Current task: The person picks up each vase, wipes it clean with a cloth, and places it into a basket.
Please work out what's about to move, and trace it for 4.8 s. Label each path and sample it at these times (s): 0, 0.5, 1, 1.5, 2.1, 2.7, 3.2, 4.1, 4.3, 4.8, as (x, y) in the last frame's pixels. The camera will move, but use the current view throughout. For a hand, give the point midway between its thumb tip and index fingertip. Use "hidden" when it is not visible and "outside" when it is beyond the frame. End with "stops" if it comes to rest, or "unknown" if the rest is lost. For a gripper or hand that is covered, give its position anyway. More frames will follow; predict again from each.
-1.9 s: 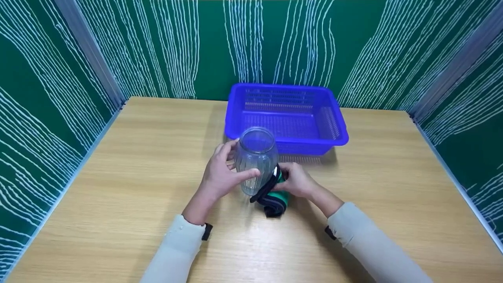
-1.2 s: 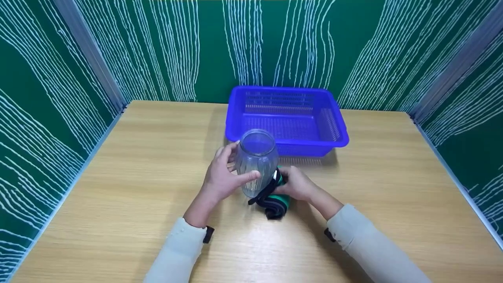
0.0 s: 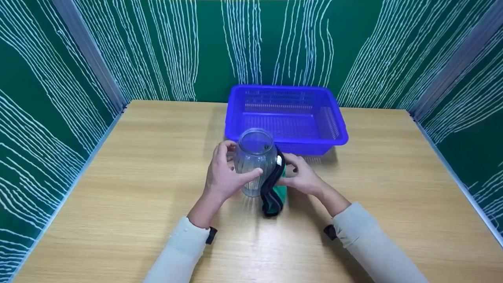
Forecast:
green cloth with black trim: (275, 184) (274, 179) (274, 174) (274, 171) (273, 166) (273, 167) (274, 170) (273, 182) (273, 187) (273, 194)
right hand: (283, 167) (283, 163) (283, 155) (283, 148) (281, 143) (281, 147) (280, 154) (280, 172) (280, 175) (278, 179)

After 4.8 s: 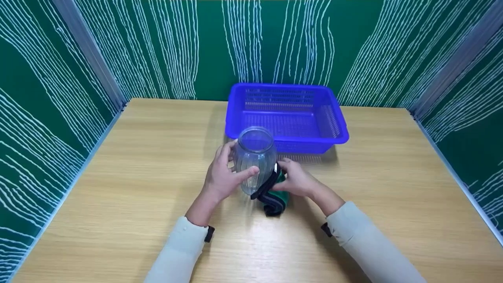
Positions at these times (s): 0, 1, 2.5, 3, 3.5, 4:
green cloth with black trim: (273, 193) (273, 193) (275, 174) (276, 169) (275, 165) (273, 164)
right hand: (278, 178) (280, 179) (284, 159) (284, 153) (282, 147) (281, 142)

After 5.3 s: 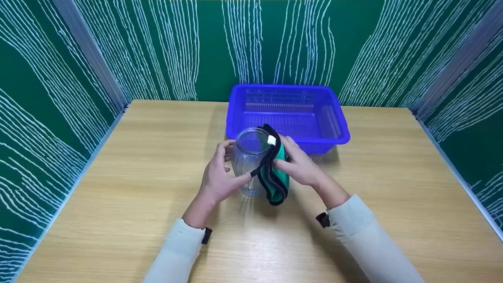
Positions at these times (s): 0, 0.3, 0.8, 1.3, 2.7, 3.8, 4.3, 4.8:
green cloth with black trim: (273, 167) (273, 169) (274, 173) (274, 180) (272, 193) (274, 192) (273, 188) (273, 177)
right hand: (280, 145) (280, 147) (279, 154) (280, 161) (278, 178) (278, 174) (280, 167) (283, 161)

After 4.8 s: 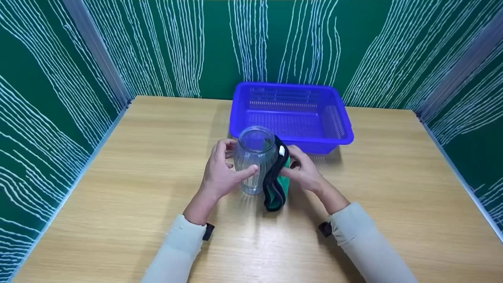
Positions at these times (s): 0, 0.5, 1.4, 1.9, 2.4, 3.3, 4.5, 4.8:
green cloth with black trim: (276, 176) (278, 167) (280, 165) (281, 167) (281, 170) (278, 180) (278, 191) (277, 184)
right hand: (286, 160) (288, 148) (288, 145) (287, 152) (287, 155) (287, 168) (285, 174) (284, 169)

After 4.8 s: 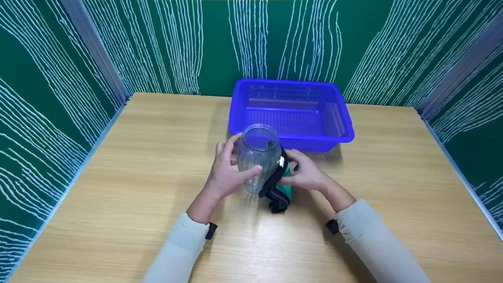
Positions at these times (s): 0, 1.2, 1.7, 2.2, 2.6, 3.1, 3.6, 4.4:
green cloth with black trim: (277, 182) (279, 164) (279, 165) (279, 170) (277, 177) (277, 186) (276, 191) (278, 187)
right hand: (284, 167) (288, 144) (286, 147) (286, 155) (284, 163) (281, 170) (282, 175) (288, 176)

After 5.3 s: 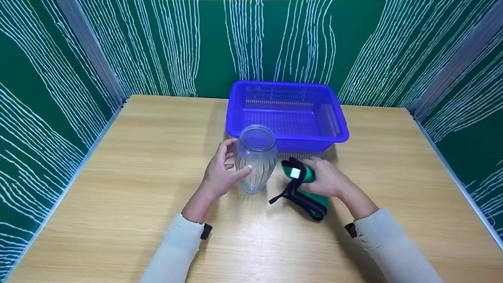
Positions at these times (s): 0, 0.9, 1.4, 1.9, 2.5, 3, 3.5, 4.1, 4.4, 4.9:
clear glass vase: (255, 159) (256, 159) (255, 159) (255, 159) (254, 157) (250, 132) (252, 113) (259, 95) (267, 95) (278, 104)
left hand: (254, 151) (259, 155) (260, 159) (262, 160) (261, 156) (257, 130) (258, 112) (266, 94) (273, 95) (283, 103)
right hand: (308, 172) (308, 169) (313, 139) (310, 136) stops

